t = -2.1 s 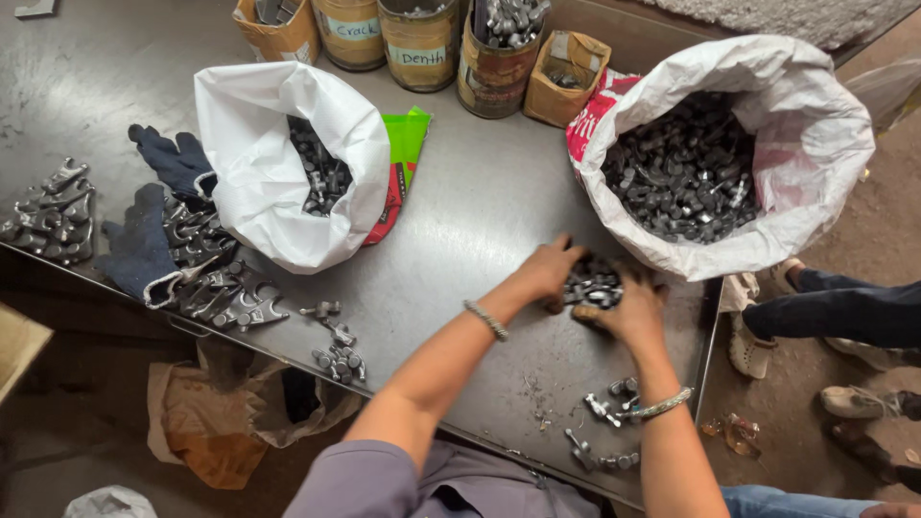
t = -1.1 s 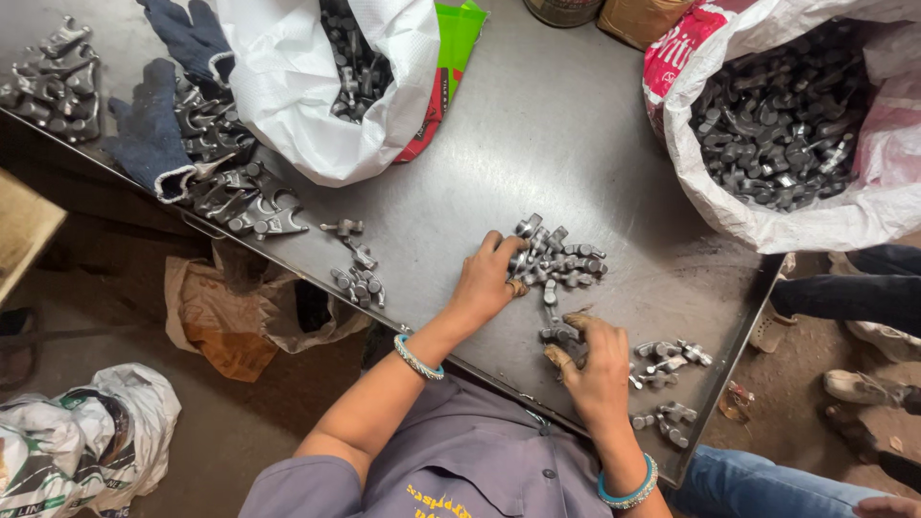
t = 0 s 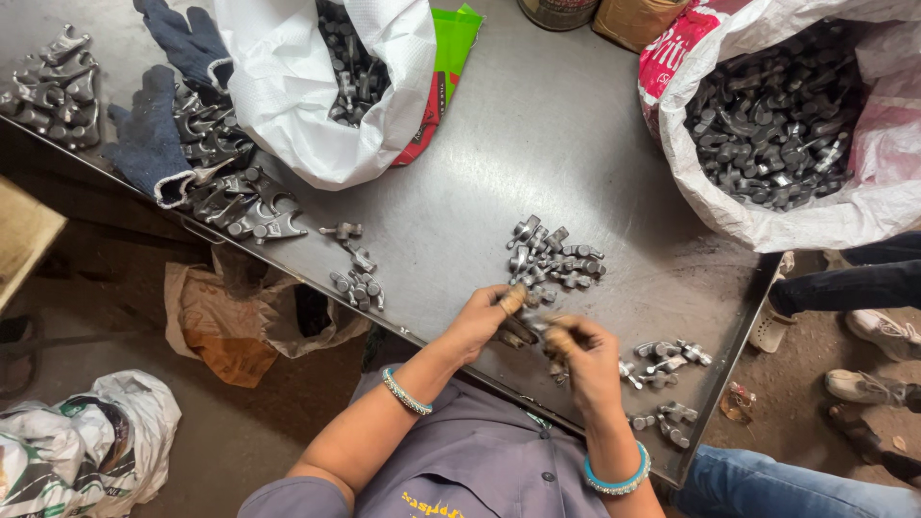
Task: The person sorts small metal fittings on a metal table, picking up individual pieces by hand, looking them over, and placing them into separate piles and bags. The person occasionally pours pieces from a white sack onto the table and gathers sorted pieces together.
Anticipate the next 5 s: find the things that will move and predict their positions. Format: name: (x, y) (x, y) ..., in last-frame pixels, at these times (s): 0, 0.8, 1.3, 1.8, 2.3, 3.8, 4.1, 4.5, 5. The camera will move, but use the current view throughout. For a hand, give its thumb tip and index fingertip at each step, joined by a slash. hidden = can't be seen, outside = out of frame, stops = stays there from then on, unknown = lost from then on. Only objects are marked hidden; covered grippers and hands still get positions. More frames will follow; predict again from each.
handful of metal fittings: (515, 325) (501, 302) (513, 301) (578, 3) (539, 154) (507, 276) (507, 283) (512, 298) (520, 315)
left hand: (522, 293)/(529, 306) (522, 290)/(526, 283) (529, 289)/(522, 292) outside (581, 141)/(580, 135) (528, 287)/(517, 249) (526, 295)/(518, 254) (532, 308)/(523, 266) (543, 315)/(543, 298)
right hand: (555, 327)/(554, 314) (563, 333)/(569, 315) (575, 310)/(583, 284) (565, 298)/(573, 271) (560, 311)/(574, 287) (575, 307)/(597, 289) (548, 305)/(593, 286) (575, 324)/(591, 304) (595, 334)/(586, 317)

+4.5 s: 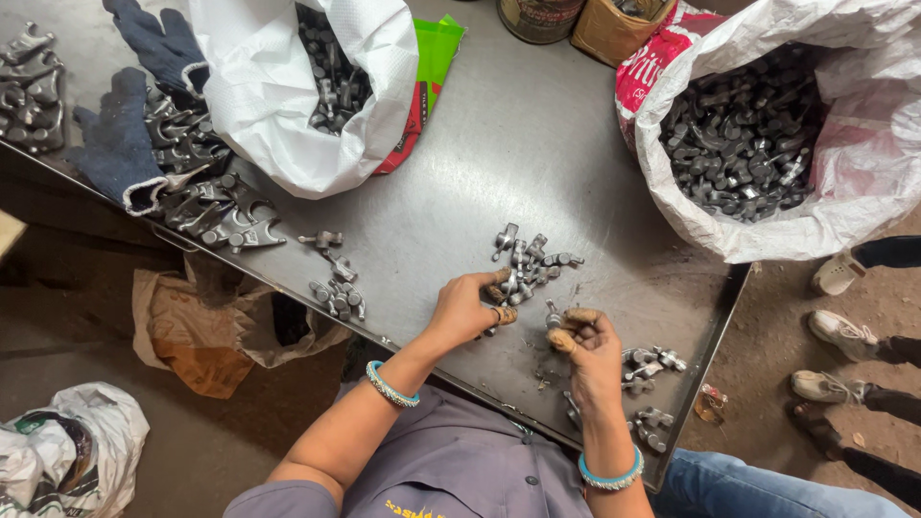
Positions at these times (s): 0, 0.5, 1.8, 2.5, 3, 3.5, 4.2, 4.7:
handful of metal fittings: (494, 305) (501, 323) (492, 326) (497, 327) (504, 335) (470, 303) (493, 318) (475, 301)
left hand: (513, 315)/(504, 273) (524, 322)/(524, 305) (512, 305)/(521, 303) (513, 308)/(525, 303) (512, 289)/(532, 311) (468, 267)/(490, 281) (492, 275)/(521, 297) (470, 255)/(502, 277)
right hand: (555, 331)/(571, 311) (575, 341)/(566, 324) (538, 344)/(557, 326) (585, 328)/(568, 319) (557, 330)/(554, 310) (511, 312)/(549, 292) (579, 323)/(569, 323) (540, 314)/(545, 288)

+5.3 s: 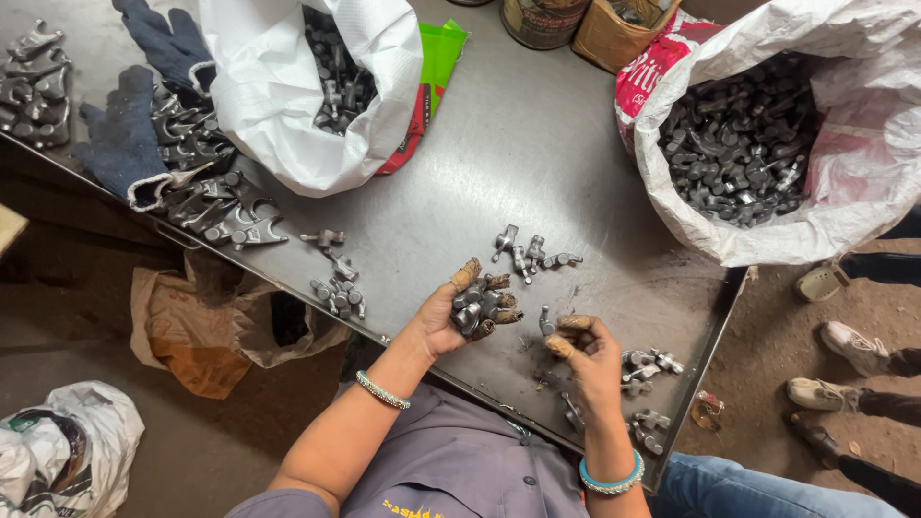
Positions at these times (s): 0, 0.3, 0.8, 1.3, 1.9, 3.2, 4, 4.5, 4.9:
small pile of metal fittings: (531, 252) (531, 252) (531, 252) (533, 296) (524, 304) (524, 304) hidden hidden hidden
handful of metal fittings: (476, 307) (499, 304) (633, 173) hidden hidden hidden hidden hidden hidden
handful of metal fittings: hidden hidden hidden hidden (504, 325) (487, 310) (475, 301) (490, 316) (488, 323)
left hand: (469, 268)/(490, 282) (500, 254)/(530, 277) (661, 188)/(662, 164) (513, 297)/(537, 271) (513, 317)/(514, 312) (505, 293)/(507, 290) (494, 287)/(498, 278) (509, 308)/(518, 290) (504, 286)/(518, 300)
right hand: (552, 337)/(562, 320) (586, 319)/(577, 308) (608, 245)/(628, 225) (555, 314)/(571, 291) (550, 337)/(549, 324) (552, 344)/(557, 324) (518, 356)/(525, 330) (522, 349)/(531, 331) (553, 333)/(542, 322)

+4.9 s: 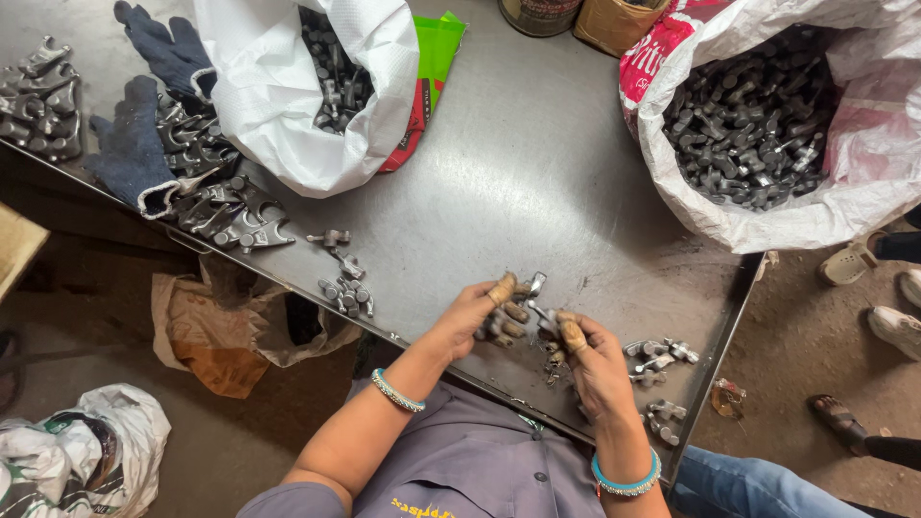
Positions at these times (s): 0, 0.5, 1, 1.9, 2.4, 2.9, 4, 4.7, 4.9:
white and green plastic sack: (317, 86) (317, 86) (317, 86) (317, 86) (327, 66) (349, 63) (420, 132) (434, 141) (431, 193)
handful of metal fittings: (498, 317) (457, 287) (480, 292) (756, 127) hidden hidden hidden hidden hidden
small metal fitting: (537, 283) (529, 294) (569, 316) hidden hidden hidden hidden hidden hidden
left hand: (514, 280)/(528, 292) (451, 245)/(476, 256) (477, 252)/(502, 263) (798, 120)/(749, 65) (276, 73)/(184, 68) (317, 53)/(286, 46) (313, 138)/(299, 131) (339, 111)/(330, 117) (356, 142)/(343, 154)
right hand: (565, 324)/(553, 314) (525, 303)/(530, 271) (588, 317)/(567, 305) (783, 177)/(820, 150) (553, 182)/(558, 166) (431, 250)/(435, 232) (410, 219)/(451, 245) (440, 196)/(453, 209) (466, 224)/(458, 243)

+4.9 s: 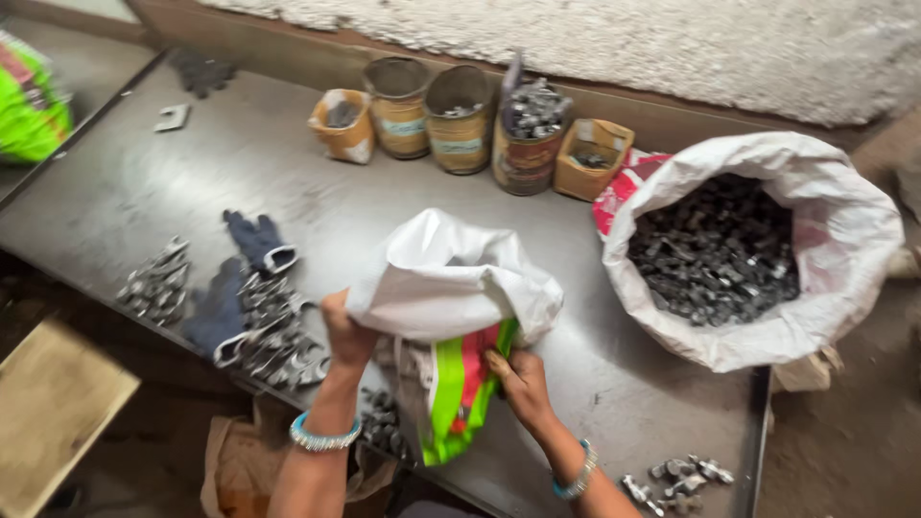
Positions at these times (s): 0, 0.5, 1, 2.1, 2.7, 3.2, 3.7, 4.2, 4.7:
white and green plastic sack: (449, 324) (506, 304) (497, 310) (527, 205) (372, 242) stops
large heap of metal fittings: hidden hidden hidden (497, 384) (497, 384) (516, 375) (532, 309) (520, 314) (520, 314)
small metal fitting: hidden hidden hidden hidden hidden hidden hidden (487, 476) (592, 439)
left hand: (386, 288)/(376, 299) (506, 215)/(494, 224) (409, 311)/(397, 348) (344, 87)/(350, 84) (340, 290)/(281, 271) (456, 478)/(468, 390) (493, 382)/(495, 307) (435, 477)/(448, 408) (538, 456)/(535, 397)
right hand: (486, 349)/(481, 368) (607, 310)/(587, 325) (562, 315)/(597, 310) (739, 218)/(722, 201) (563, 458)/(590, 423) (518, 494)/(528, 441) (543, 375)/(541, 324) (503, 503)/(485, 477) (593, 453)/(619, 435)

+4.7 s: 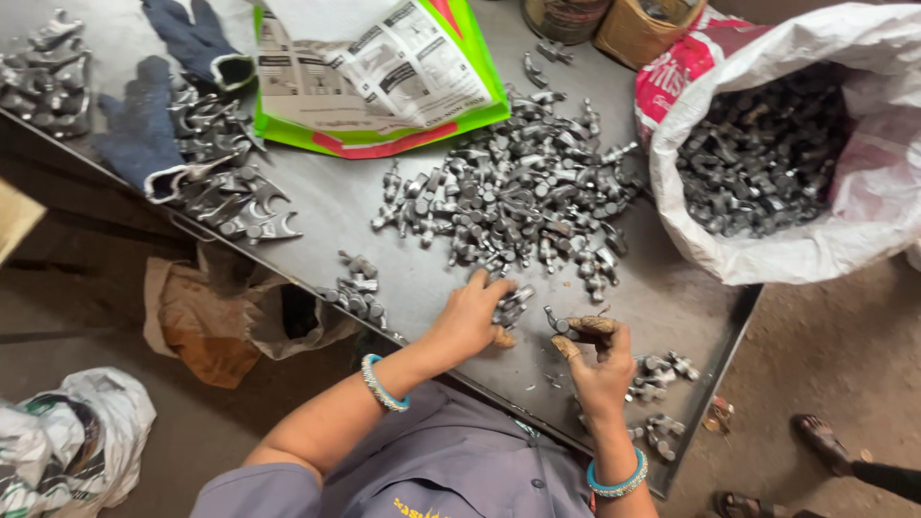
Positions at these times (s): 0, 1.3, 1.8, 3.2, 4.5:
small metal fitting: hidden (483, 284) (478, 298) (301, 238) (303, 249)
small metal fitting: (561, 325) (521, 335) (534, 334) hidden hidden
left hand: (508, 335)/(515, 282) (465, 263)/(472, 254) (467, 279)/(479, 270) (307, 232)/(285, 243) (524, 325)/(523, 355)
right hand: (560, 338)/(588, 324) (532, 351)/(547, 330) (537, 348)/(550, 328) (487, 311)/(487, 292) (566, 338)/(561, 337)

